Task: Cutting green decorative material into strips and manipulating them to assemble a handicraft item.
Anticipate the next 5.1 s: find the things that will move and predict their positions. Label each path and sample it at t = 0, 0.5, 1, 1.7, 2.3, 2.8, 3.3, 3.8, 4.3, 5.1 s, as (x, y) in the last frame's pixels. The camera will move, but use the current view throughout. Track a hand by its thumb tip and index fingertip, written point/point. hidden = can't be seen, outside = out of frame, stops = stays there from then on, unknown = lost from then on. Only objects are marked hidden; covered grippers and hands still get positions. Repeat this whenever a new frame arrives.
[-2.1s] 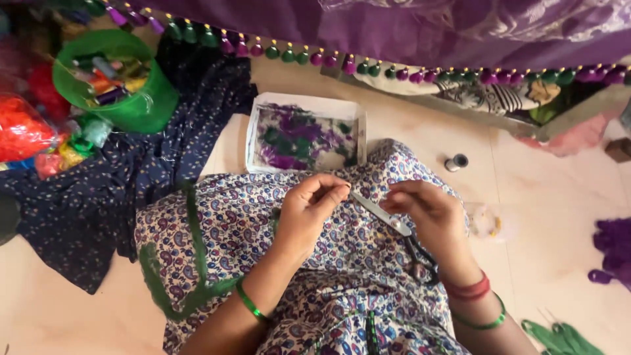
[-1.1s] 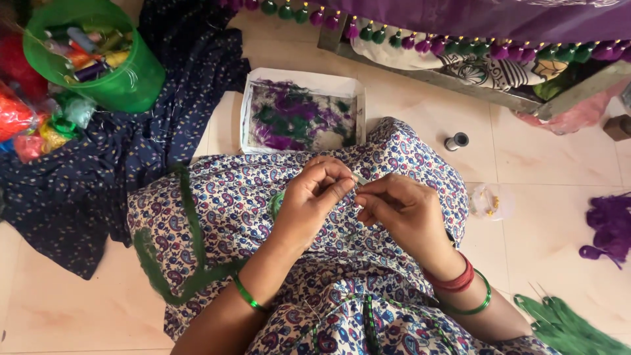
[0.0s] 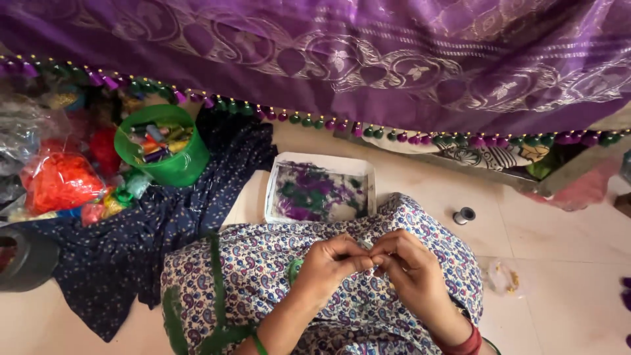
green thread bundle: (295, 269) (363, 261) (358, 259) (416, 245) (341, 227) (331, 285) (339, 292) (352, 265) (415, 250) (454, 240)
metal needle: hidden hidden hidden hidden (333, 254) (359, 245) (404, 230) (461, 211) (520, 191) (612, 193)
left hand: (369, 263)/(367, 261) (378, 263)/(377, 260) (375, 262)/(371, 260) (372, 278)/(372, 278) (317, 220)/(324, 228) (351, 241)/(356, 245) (357, 254)/(361, 249) (367, 273)/(364, 258) (361, 290)/(361, 282) (340, 278)/(339, 279)
right hand: (377, 259)/(373, 256) (380, 252)/(382, 253) (377, 260)/(372, 252) (531, 191)/(529, 195) (395, 226)/(391, 224) (366, 269)/(355, 261) (362, 271)/(354, 264) (383, 264)/(372, 259) (532, 183)/(523, 183) outside/(612, 191)

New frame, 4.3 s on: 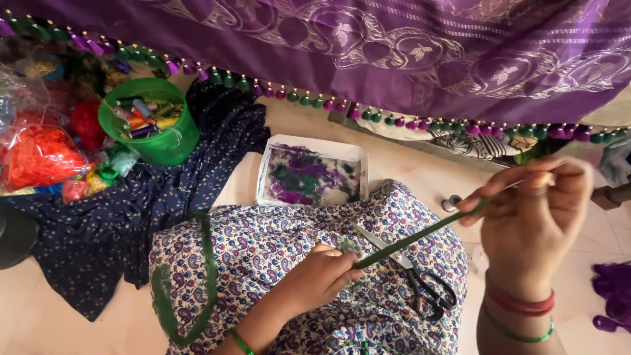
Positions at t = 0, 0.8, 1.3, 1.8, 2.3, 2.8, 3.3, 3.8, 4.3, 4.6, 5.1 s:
green thread bundle: (414, 238) (452, 228) (533, 243) outside outside hidden hidden hidden hidden hidden hidden
green thread bundle: (210, 306) (210, 306) (210, 306) (210, 306) (210, 306) (210, 306) (183, 297) (238, 268) (249, 308) (226, 325) (258, 269)
metal needle: (527, 180) (612, 185) hidden hidden hidden hidden hidden hidden hidden hidden hidden
left hand: (358, 276)/(358, 268) (337, 264)/(335, 265) (337, 257)/(337, 250) (353, 259)/(358, 250) (360, 266)/(364, 258) (185, 215)/(190, 211) (200, 307)/(179, 303) (289, 308)/(285, 310) (275, 310)/(271, 302) (221, 293)/(219, 283) (166, 275)/(162, 262)
right hand: (540, 173)/(531, 173) outside/(612, 184) outside/(618, 246) outside outside unknown

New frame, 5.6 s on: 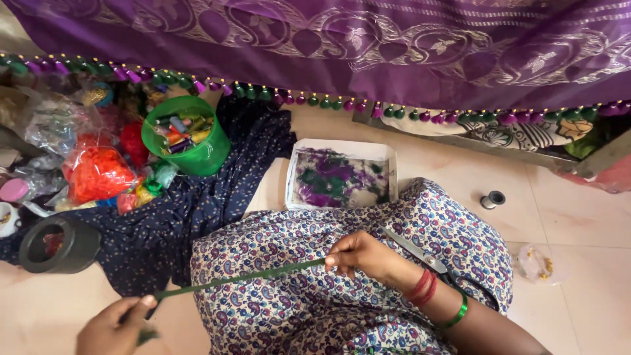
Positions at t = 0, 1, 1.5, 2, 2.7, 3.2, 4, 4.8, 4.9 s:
green thread bundle: (246, 277) (267, 290) (295, 287) (445, 274) (451, 269) (451, 270) (446, 269) stops
turquoise comb: hidden hidden hidden hidden hidden (485, 257) (503, 248) (450, 258) (482, 243)
right hand: (328, 261)/(328, 268) (353, 231)/(354, 242) (378, 233)/(376, 239) (505, 277)/(497, 274) (474, 317)/(483, 300) (494, 290)/(501, 282) (502, 280)/(512, 278) (485, 290)/(489, 283) (492, 286)/(497, 282)

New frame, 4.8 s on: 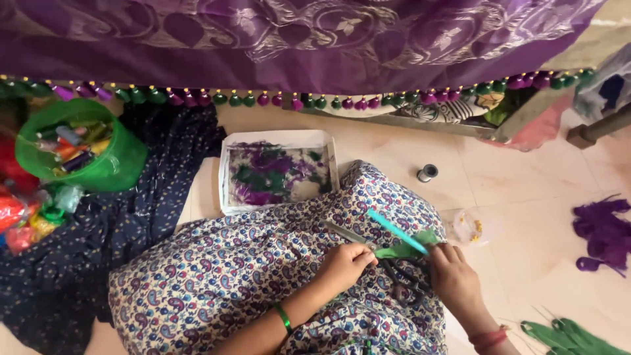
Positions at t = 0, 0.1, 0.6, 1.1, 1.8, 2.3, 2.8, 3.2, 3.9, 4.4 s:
green thread bundle: (394, 251) (394, 249) (390, 252) (388, 252) (386, 252) (284, 237) (248, 280) (242, 280) (237, 281) (273, 217)
turquoise comb: (400, 234) (427, 213) (417, 221) (408, 226) hidden hidden hidden hidden hidden hidden
left hand: (371, 258)/(373, 263) (372, 258)/(373, 263) (369, 258)/(370, 263) (369, 260)/(370, 266) (368, 262)/(368, 269) (265, 243)/(273, 248) (330, 241)/(323, 224) (328, 255)/(324, 248) (311, 231)/(307, 233) (289, 209)/(285, 209)
right hand: (434, 258)/(437, 251) (440, 253)/(444, 248) (441, 253)/(442, 247) (435, 256)/(434, 246) (377, 260)/(369, 248) (355, 230)/(351, 234) (337, 233)/(332, 229) (340, 242)/(337, 244) (394, 281)/(392, 269) (417, 307)/(411, 275)

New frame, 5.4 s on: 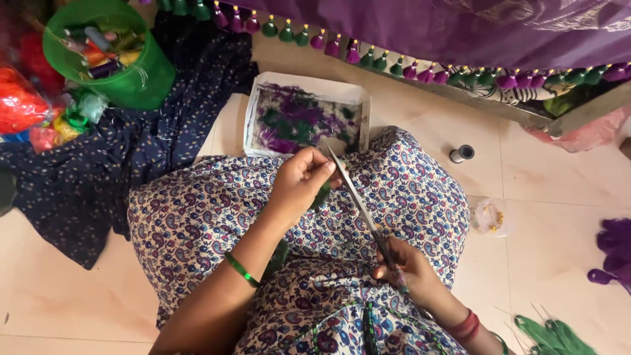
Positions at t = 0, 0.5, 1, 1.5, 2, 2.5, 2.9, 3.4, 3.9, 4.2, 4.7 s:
green thread bundle: (319, 195) (332, 198) (336, 198) (277, 213) (287, 258) (316, 206) (315, 216) (316, 221) (320, 229) (322, 227) (350, 194)
black-handled scissors: (373, 227) (413, 233) (406, 228) stops
left hand: (331, 165)/(331, 166) (343, 169)/(344, 171) (341, 167)/(342, 168) (342, 171)/(344, 173) (337, 177)/(339, 173) (336, 179)/(337, 173) (334, 180)/(336, 174) (337, 185)/(338, 177) (348, 199)/(349, 195) (353, 204)/(355, 200) (358, 201)/(357, 197)
right hand: (374, 273)/(380, 261) (447, 263)/(443, 248) (495, 214)/(500, 219) (511, 208)/(516, 210) (414, 175)/(413, 161) (352, 196)/(351, 189) (350, 201)/(349, 195) (348, 202)/(348, 197) (363, 201)/(360, 189) (367, 196)/(363, 191) (368, 180)/(361, 187)

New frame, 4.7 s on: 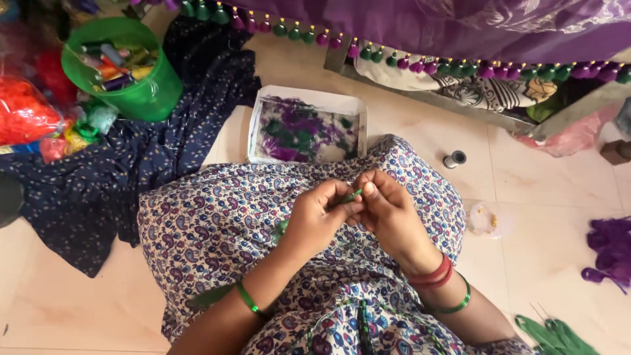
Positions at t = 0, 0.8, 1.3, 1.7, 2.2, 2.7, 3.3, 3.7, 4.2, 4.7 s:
green thread bundle: (349, 198) (410, 190) (353, 142) (367, 180) (380, 219) (379, 233) (427, 216) (446, 205) (518, 254) outside
metal needle: hidden hidden (368, 157) (406, 142) (403, 177) (396, 191) hidden hidden hidden hidden
left hand: (358, 205)/(356, 201) (359, 225)/(358, 222) (350, 111)/(366, 124) (393, 140)/(401, 143) (392, 177)/(388, 185) (384, 189)/(377, 200) (405, 241)/(399, 243) (380, 220)/(370, 225) (277, 203)/(271, 189) (192, 174)/(185, 170)
right hand: (366, 184)/(360, 190) (538, 129)/(538, 134) (388, 173)/(382, 164) (417, 158)/(438, 135) (422, 181)/(424, 187) (425, 202)/(422, 209) (532, 167)/(523, 167) (599, 164)/(597, 172) outside outside

